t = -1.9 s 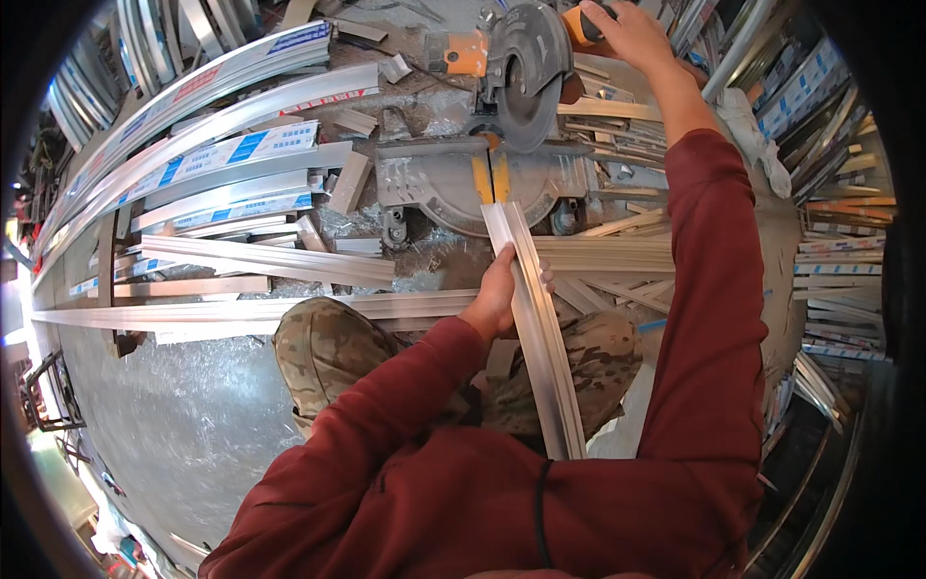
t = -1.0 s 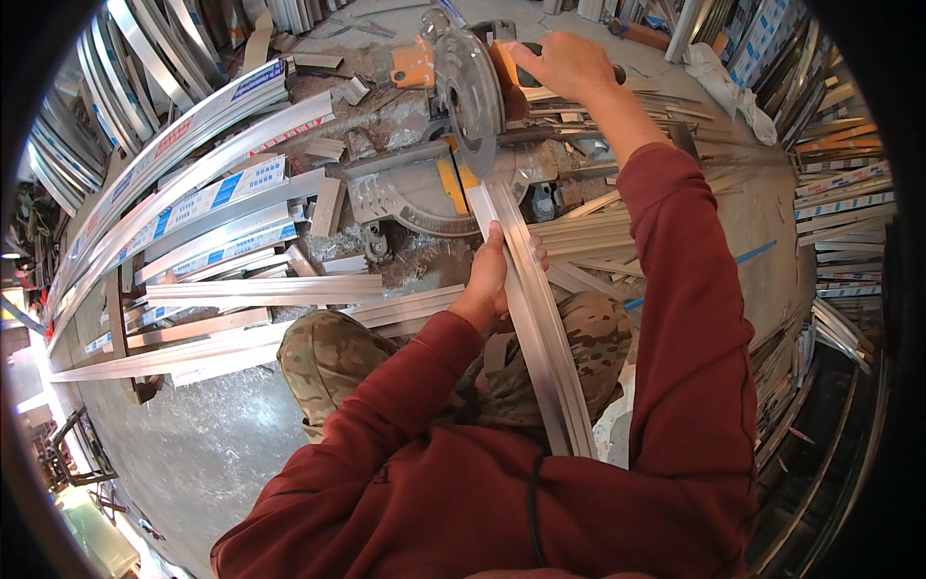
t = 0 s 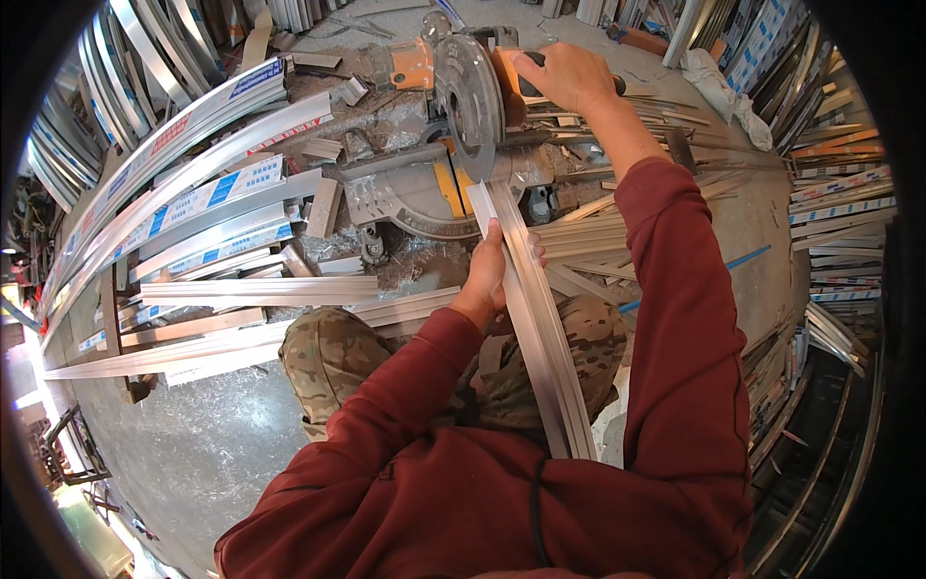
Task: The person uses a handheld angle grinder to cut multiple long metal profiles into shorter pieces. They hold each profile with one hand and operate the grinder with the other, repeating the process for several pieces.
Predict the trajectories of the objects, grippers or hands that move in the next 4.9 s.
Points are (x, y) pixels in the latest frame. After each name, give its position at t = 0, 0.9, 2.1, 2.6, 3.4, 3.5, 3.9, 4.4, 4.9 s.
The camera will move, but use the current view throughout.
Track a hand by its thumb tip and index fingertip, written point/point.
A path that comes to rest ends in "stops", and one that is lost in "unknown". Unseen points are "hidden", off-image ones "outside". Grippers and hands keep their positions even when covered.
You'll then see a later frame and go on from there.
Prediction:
left hand: (488, 220)/(532, 235) (504, 226)/(536, 244) (521, 252)/(533, 249) (520, 251)/(532, 247) (523, 250)/(532, 246) (521, 250)/(530, 245) stops
right hand: (515, 59)/(550, 79) (520, 67)/(549, 80) stops

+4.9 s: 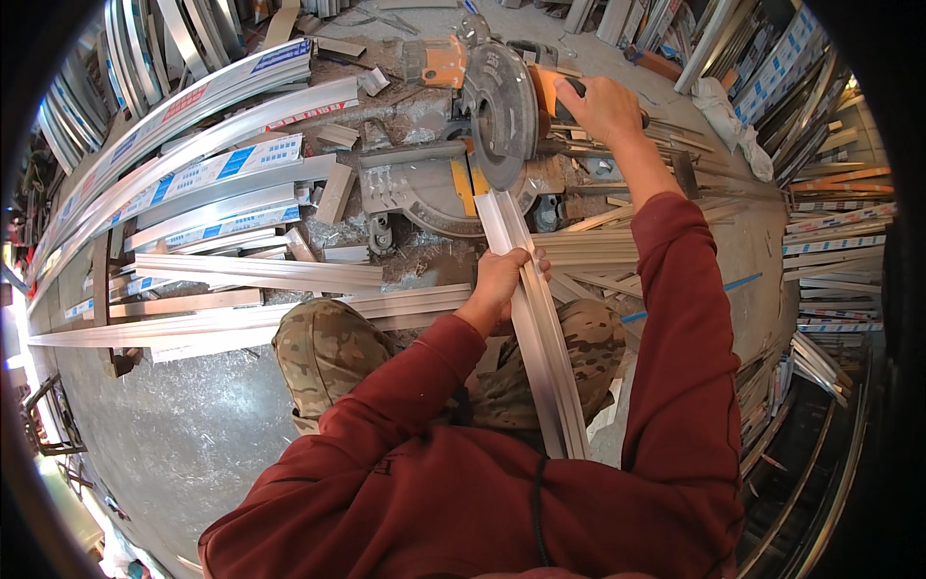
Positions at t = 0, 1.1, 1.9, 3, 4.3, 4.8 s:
orange and gray miter saw head: (502, 103) (503, 103) (501, 103) (501, 104) (489, 78) (489, 78)
grooved silver aluminum profile: (540, 327) (538, 327) (538, 327) (538, 328) (545, 327) (672, 313)
left hand: (527, 253)/(538, 251) (525, 254)/(535, 251) (525, 254)/(536, 252) (525, 255)/(536, 252) (530, 250)/(544, 254) (582, 262)/(594, 247)
right hand: (555, 83)/(581, 101) (556, 85)/(581, 103) (555, 89)/(578, 102) (558, 90)/(579, 104) (616, 81)/(628, 74) (669, 337)/(684, 339)

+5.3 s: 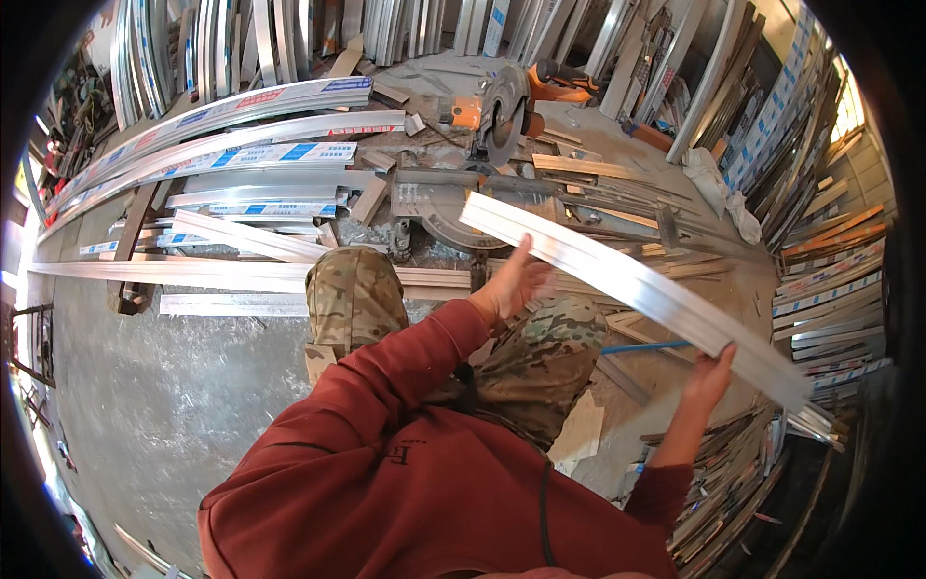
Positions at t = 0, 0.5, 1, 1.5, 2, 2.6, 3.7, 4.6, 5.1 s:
orange and gray miter saw head: (503, 110) (503, 110) (512, 109) (513, 132) (513, 138) stops
grooved silver aluminum profile: (651, 294) (525, 280) (517, 295) (531, 315) (529, 318) (529, 313) (531, 315) stops
left hand: (525, 235)/(543, 252) (467, 220)/(501, 221) (500, 241)/(518, 250) (520, 257)/(536, 268) (519, 255)/(534, 265) (519, 251)/(531, 260) (522, 257)/(536, 268) (521, 249)/(538, 260) (524, 248)/(538, 257)
right hand: (735, 346)/(726, 335) (639, 387)/(601, 391) (559, 69)/(575, 62) (549, 111)/(570, 128) (552, 121)/(569, 137) (554, 126)/(569, 139) (557, 129)/(574, 145) stops

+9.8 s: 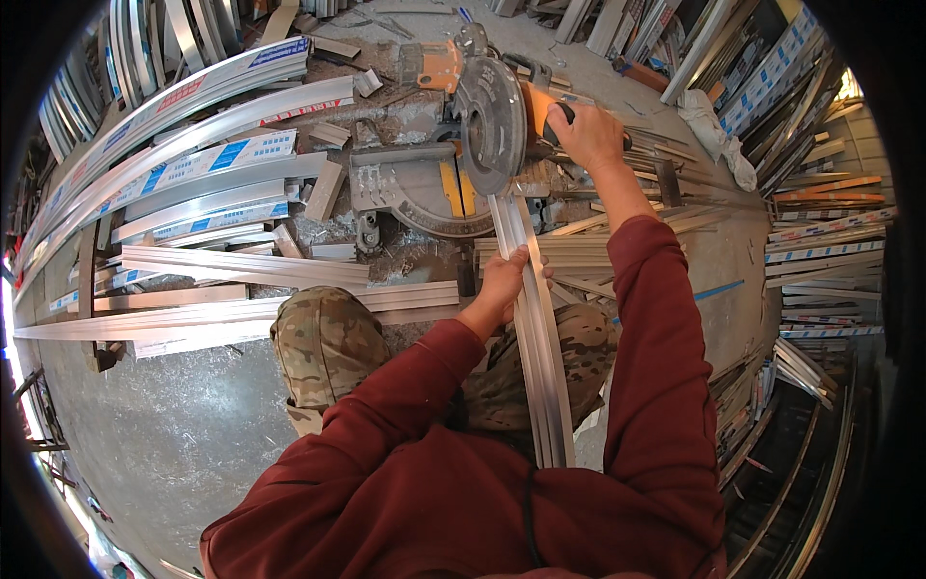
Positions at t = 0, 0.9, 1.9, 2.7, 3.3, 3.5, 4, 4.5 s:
orange and gray miter saw head: (492, 114) (491, 113) (491, 115) (492, 114) (473, 86) stops
grooved silver aluminum profile: (538, 330) (538, 331) (538, 331) (539, 330) (525, 330) (454, 329) (220, 509) (230, 459)
left hand: (522, 245)/(534, 251) (523, 247)/(539, 254) (523, 246)/(536, 251) (524, 245)/(535, 250) (500, 243)/(520, 247) (373, 192)/(401, 183) (206, 419)/(206, 410) (240, 451)/(249, 454)
right hand: (549, 106)/(565, 120) (549, 105)/(564, 118) (551, 108)/(564, 120) (549, 107)/(565, 121) (602, 98)/(602, 101) (585, 303)/(583, 314) (342, 426)/(318, 392) (486, 350)/(477, 336)

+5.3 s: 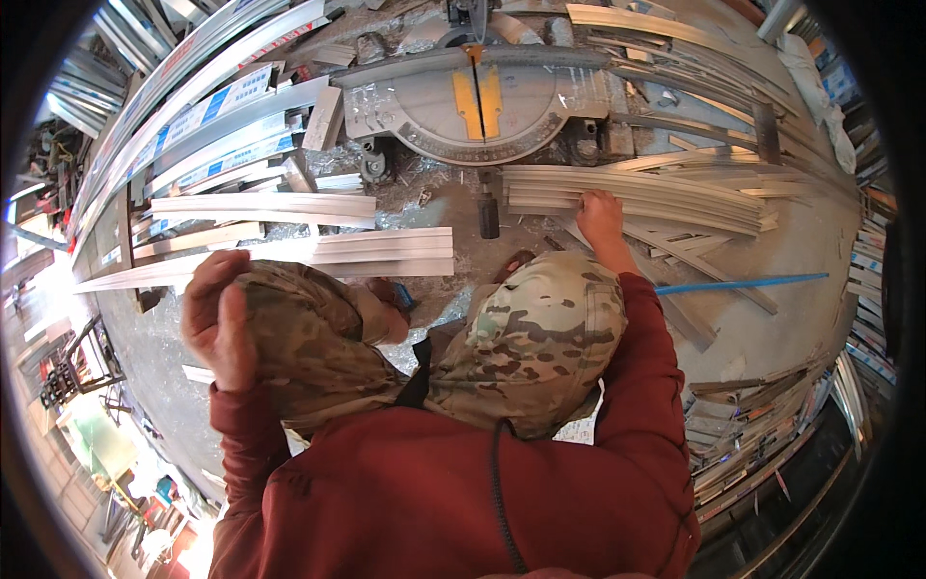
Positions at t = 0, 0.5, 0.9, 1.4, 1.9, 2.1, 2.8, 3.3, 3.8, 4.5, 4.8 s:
orange and gray miter saw head: (472, 14) (472, 14) (472, 14) (472, 14) outside outside outside stops
grooved silver aluminum profile: (631, 206) (716, 202) hidden (467, 374) (519, 279) (527, 268) (535, 294) (532, 291) (535, 291) stops
left hand: (230, 288)/(227, 265) (291, 261)/(285, 241) (391, 336)/(386, 294) (431, 290)/(499, 275) (487, 176)/(518, 193) (484, 159)/(526, 172) (498, 168)/(552, 199) (494, 161)/(548, 192) (497, 159)/(550, 187) (499, 147)/(554, 179) (500, 146)/(553, 176)
right hand: (584, 208)/(585, 203) (714, 199)/(723, 188) unknown

